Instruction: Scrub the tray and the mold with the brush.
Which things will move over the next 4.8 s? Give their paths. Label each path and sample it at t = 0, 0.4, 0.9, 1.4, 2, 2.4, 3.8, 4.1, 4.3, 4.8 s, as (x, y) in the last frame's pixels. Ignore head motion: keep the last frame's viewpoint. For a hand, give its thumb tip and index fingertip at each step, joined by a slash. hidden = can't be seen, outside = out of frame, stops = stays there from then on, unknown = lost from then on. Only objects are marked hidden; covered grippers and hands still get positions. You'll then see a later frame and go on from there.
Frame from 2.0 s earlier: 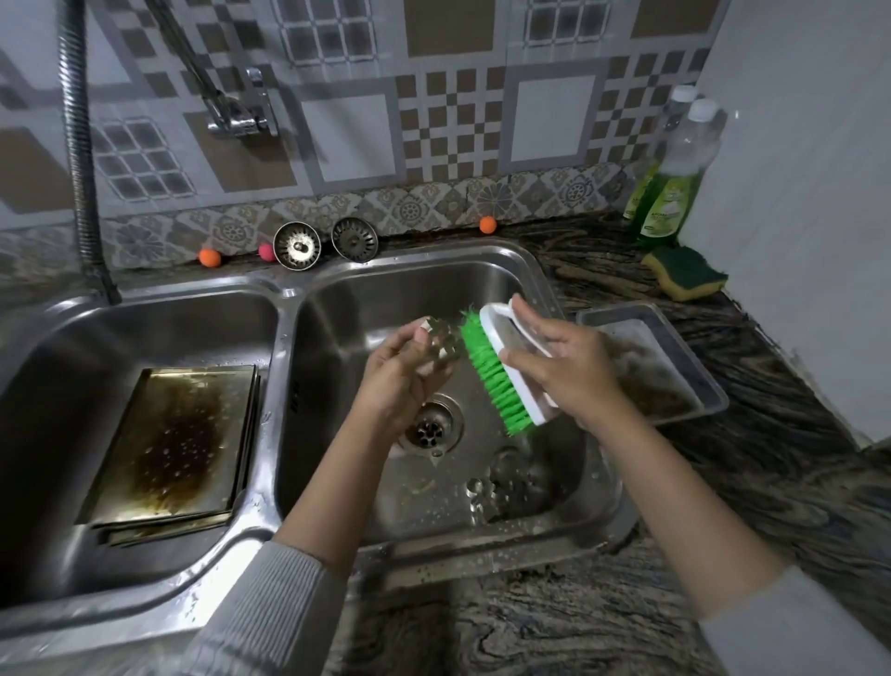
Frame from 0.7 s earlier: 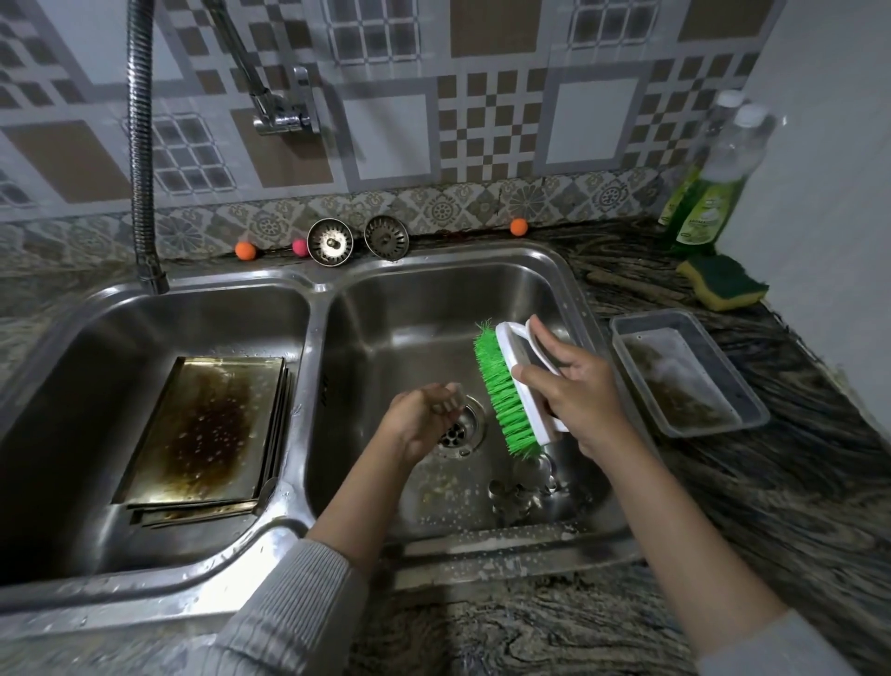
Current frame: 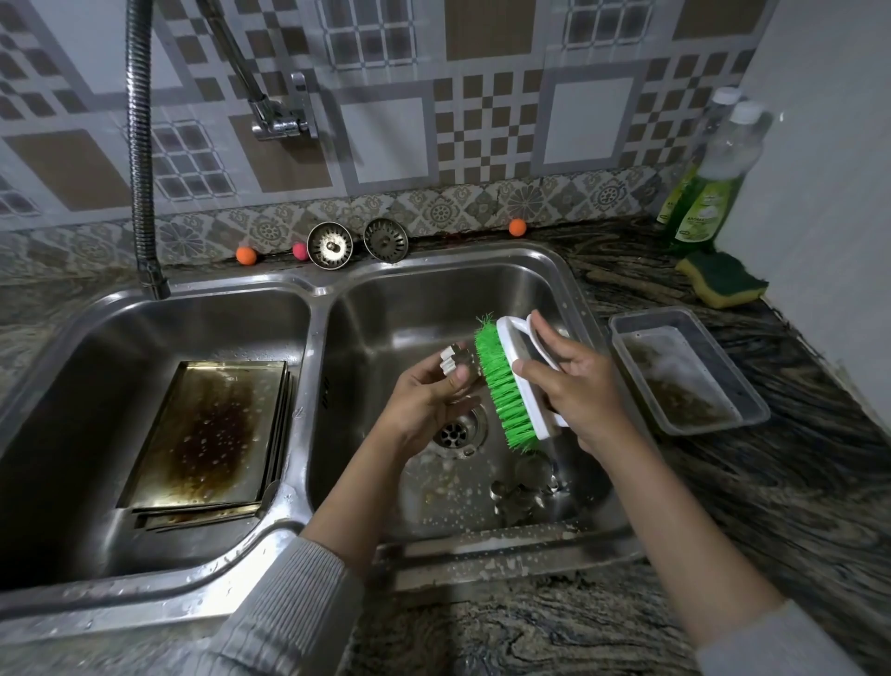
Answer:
white scrub brush with green bristles: (515, 381) (503, 354) (496, 352) (488, 413) (381, 438) (409, 441) (685, 355) (669, 372) (680, 349) (549, 408)
small fluted metal cookie mold: (454, 365) (469, 361) (462, 347) (345, 369) (251, 496) (256, 506) stops
small figure-shaped metal cookie mold: (507, 500) (507, 500) (507, 500) (507, 500) hidden hidden (502, 414) (523, 377) (532, 372) (502, 370)
left hand: (474, 376)/(475, 350) (484, 354)/(488, 338) (471, 347)/(477, 331) (364, 377)/(352, 351) (257, 490)/(268, 476) (281, 422)/(286, 406) (511, 428)/(504, 413) (529, 389)/(521, 369) (534, 374)/(530, 358) (496, 363)/(509, 350)
right hand: (511, 366)/(526, 312) (503, 345)/(520, 287) (495, 337)/(514, 283) (482, 400)/(489, 348) (375, 428)/(386, 374) (403, 430)/(420, 375) (671, 337)/(684, 288) (653, 361)/(661, 315) (670, 337)/(687, 280) (543, 392)/(552, 329)

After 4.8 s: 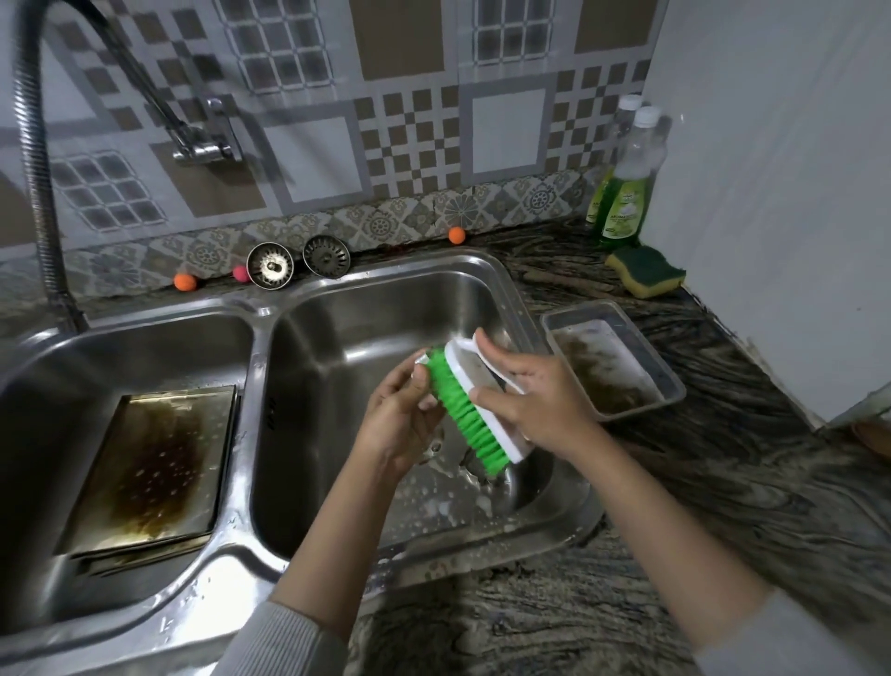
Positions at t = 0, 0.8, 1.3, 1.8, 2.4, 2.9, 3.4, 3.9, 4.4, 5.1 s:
white scrub brush with green bristles: (475, 406) (449, 383) (484, 384) (481, 370) (467, 338) (451, 342) (425, 396) (316, 435) (338, 445) (542, 347)
small figure-shaped metal cookie mold: (426, 374) (409, 358) (415, 397) (423, 374) (429, 355) (419, 355) (355, 375) (191, 491) (220, 520) hidden
left hand: (428, 368)/(441, 353) (418, 352)/(428, 338) (445, 409)/(425, 379) (443, 385)/(419, 351) (444, 347)/(444, 327) (429, 347)/(445, 334) (344, 363)/(355, 349) (208, 512)/(212, 459) (212, 499)/(222, 445) (490, 465)/(475, 436)
right hand: (467, 391)/(472, 330) (448, 362)/(463, 311) (477, 363)/(490, 316) (476, 353)/(491, 305) (462, 321)/(478, 274) (446, 325)/(459, 272) (415, 382)/(420, 328) (306, 422)/(317, 371) (328, 433)/(342, 380) (535, 331)/(553, 285)

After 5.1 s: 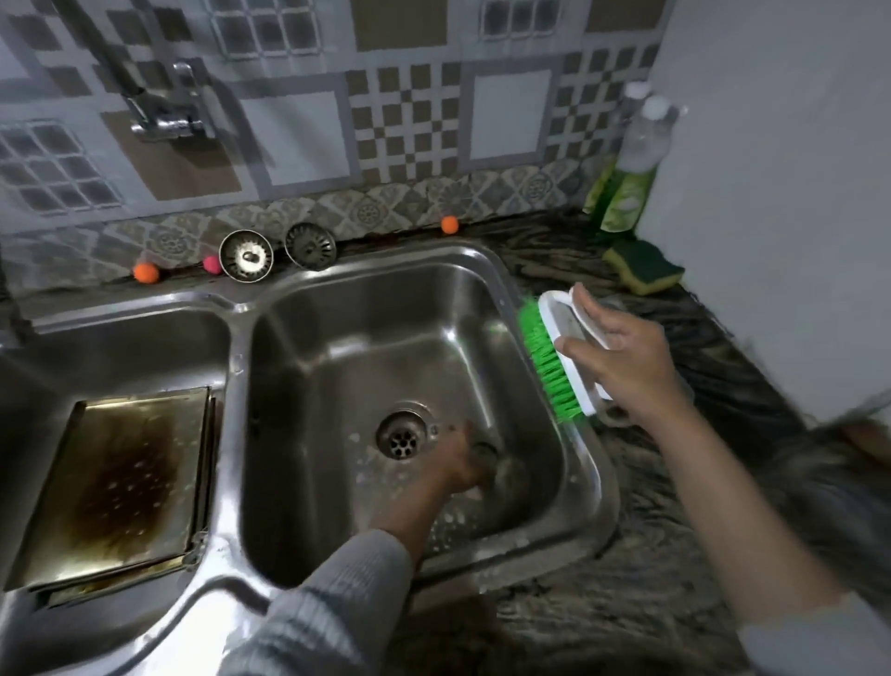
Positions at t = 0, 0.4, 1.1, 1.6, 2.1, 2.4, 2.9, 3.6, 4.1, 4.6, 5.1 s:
white scrub brush with green bristles: (561, 355) (625, 346) (573, 345) (488, 427) (455, 445) (470, 413) (464, 408) (461, 397) (475, 360) (460, 400) (447, 417)
round metal ring mold: (483, 459) (495, 459) (486, 383) (429, 391) (410, 398) (408, 421) (407, 423) (428, 395) (439, 364) (412, 347) (391, 363)
left hand: (494, 469)/(475, 438) (504, 473)/(490, 440) (486, 371)/(486, 348) (436, 380)/(432, 355) (415, 389)/(411, 366) (426, 404)/(413, 400) (410, 406)/(409, 395) (426, 368)/(450, 359) (449, 381)/(439, 337) (420, 355)/(408, 316) (389, 358)/(386, 337)
right hand: (555, 339)/(572, 289) (611, 335)/(616, 285) (568, 332)/(585, 275) (480, 403)/(486, 346) (453, 422)/(467, 377) (467, 388)/(483, 344) (462, 383)/(480, 342) (460, 373)/(475, 339) (481, 338)/(491, 303) (463, 376)/(479, 331) (447, 396)/(464, 348)

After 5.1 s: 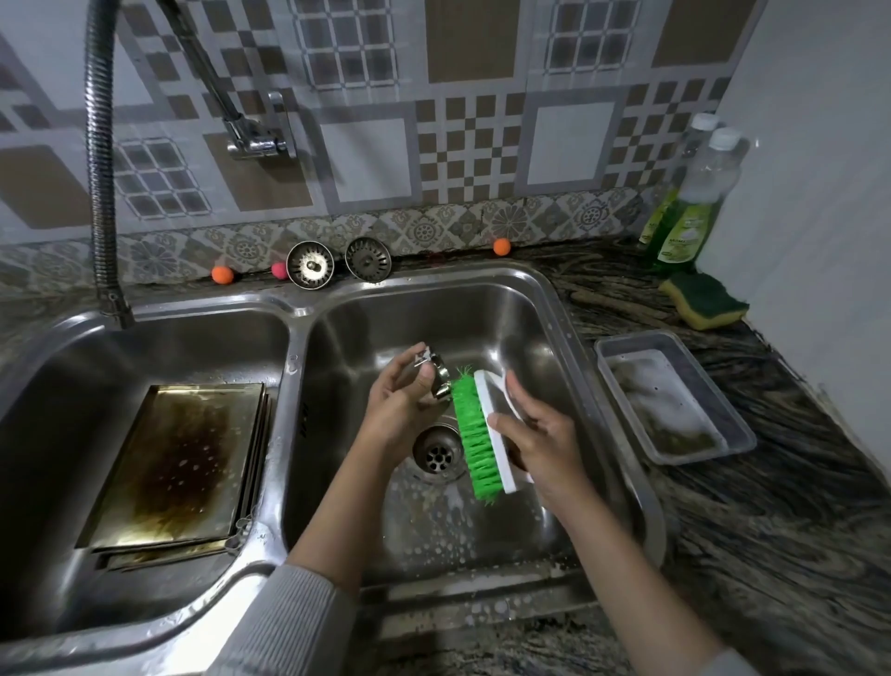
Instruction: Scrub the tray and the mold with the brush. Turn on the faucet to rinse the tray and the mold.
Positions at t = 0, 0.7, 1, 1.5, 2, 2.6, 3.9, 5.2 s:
white scrub brush with green bristles: (484, 433) (479, 453) (439, 436) (273, 471) (262, 503) (266, 492) (744, 640) (695, 571)
round metal ring mold: (433, 375) (417, 384) (355, 411) (222, 496) (261, 520) (264, 527) hidden hidden
left hand: (432, 370)/(431, 350) (412, 376)/(411, 359) (350, 405)/(348, 378) (230, 509)/(218, 463) (245, 540)/(268, 493) (249, 562)/(268, 501) (334, 517)/(282, 451) (75, 233)/(53, 172)
right hand: (487, 413)/(507, 366) (481, 423)/(493, 380) (454, 401)/(471, 358) (318, 435)/(344, 382) (323, 463)/(352, 409) (322, 458)/(350, 402) (703, 543)/(740, 494) (282, 255)/(294, 236)

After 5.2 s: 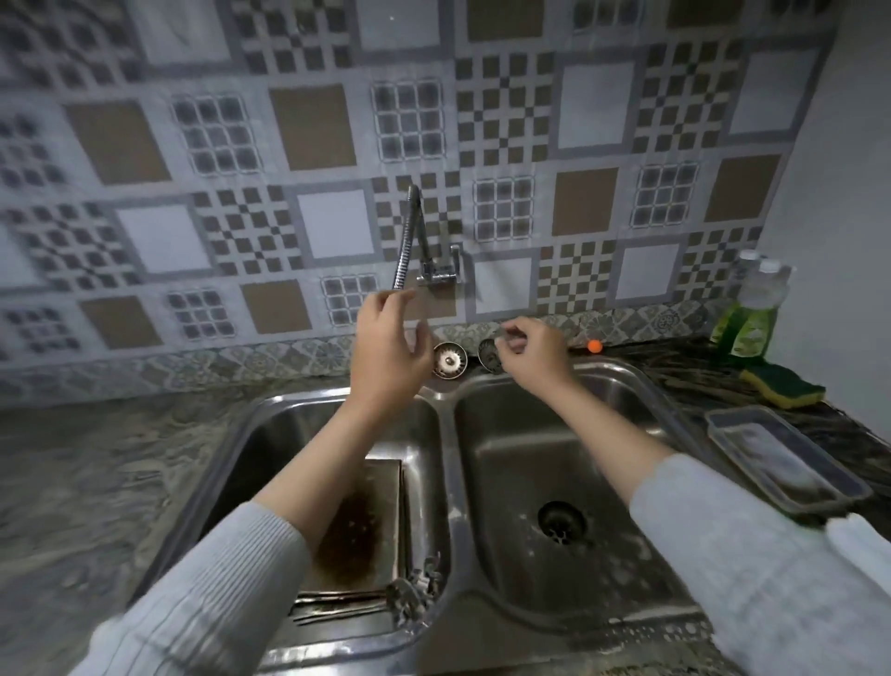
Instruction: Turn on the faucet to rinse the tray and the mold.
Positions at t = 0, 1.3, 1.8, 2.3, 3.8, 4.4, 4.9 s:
small figure-shaped metal cookie mold: hidden hidden hidden hidden (431, 584) (421, 579) (393, 455)
stack of stained metal trays: (351, 532) (351, 532) (351, 532) (351, 532) (344, 519) (344, 520) (337, 516)
flexible chrome faucet spout: (402, 272) (398, 271) (396, 271) (403, 298) stops
left hand: (423, 323)/(414, 292) (393, 285)/(397, 252) (395, 285)/(395, 251) (361, 347)/(353, 329) (311, 547)/(317, 518) (326, 548)/(320, 524) (383, 455)/(388, 443)
right hand: (499, 341)/(501, 329) (462, 277)/(452, 277) (464, 291)/(454, 280) (428, 349)/(425, 341) (390, 565)/(398, 539) (407, 582)/(410, 545) (385, 438)/(399, 441)

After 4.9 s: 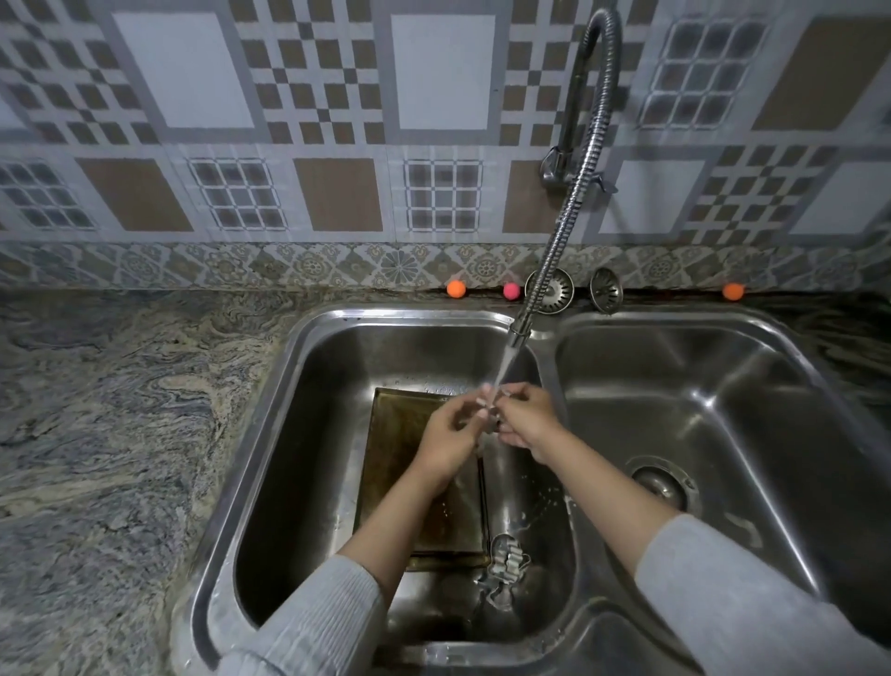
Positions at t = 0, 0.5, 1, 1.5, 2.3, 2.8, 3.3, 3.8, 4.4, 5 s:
small figure-shaped metal cookie mold: (490, 410) (504, 415) (491, 401) (495, 396) (482, 407) (498, 401) (491, 410) (496, 410) (487, 418) (657, 578)
left hand: (484, 413)/(489, 397) (500, 395)/(500, 392) (493, 394)/(491, 373) (479, 363)/(493, 394) (458, 401)/(478, 392) (494, 411)/(512, 399) (498, 430)/(504, 410) (497, 439)/(501, 384) (504, 458)/(478, 391) (494, 497)/(489, 490)
right hand: (482, 388)/(495, 391) (508, 387)/(497, 397) (507, 406)/(500, 401) (501, 375)/(491, 392) (476, 432)/(492, 397) (507, 386)/(498, 380) (493, 408)/(497, 390) (505, 401)/(499, 389) (492, 407)/(486, 397) (661, 574)/(650, 581)

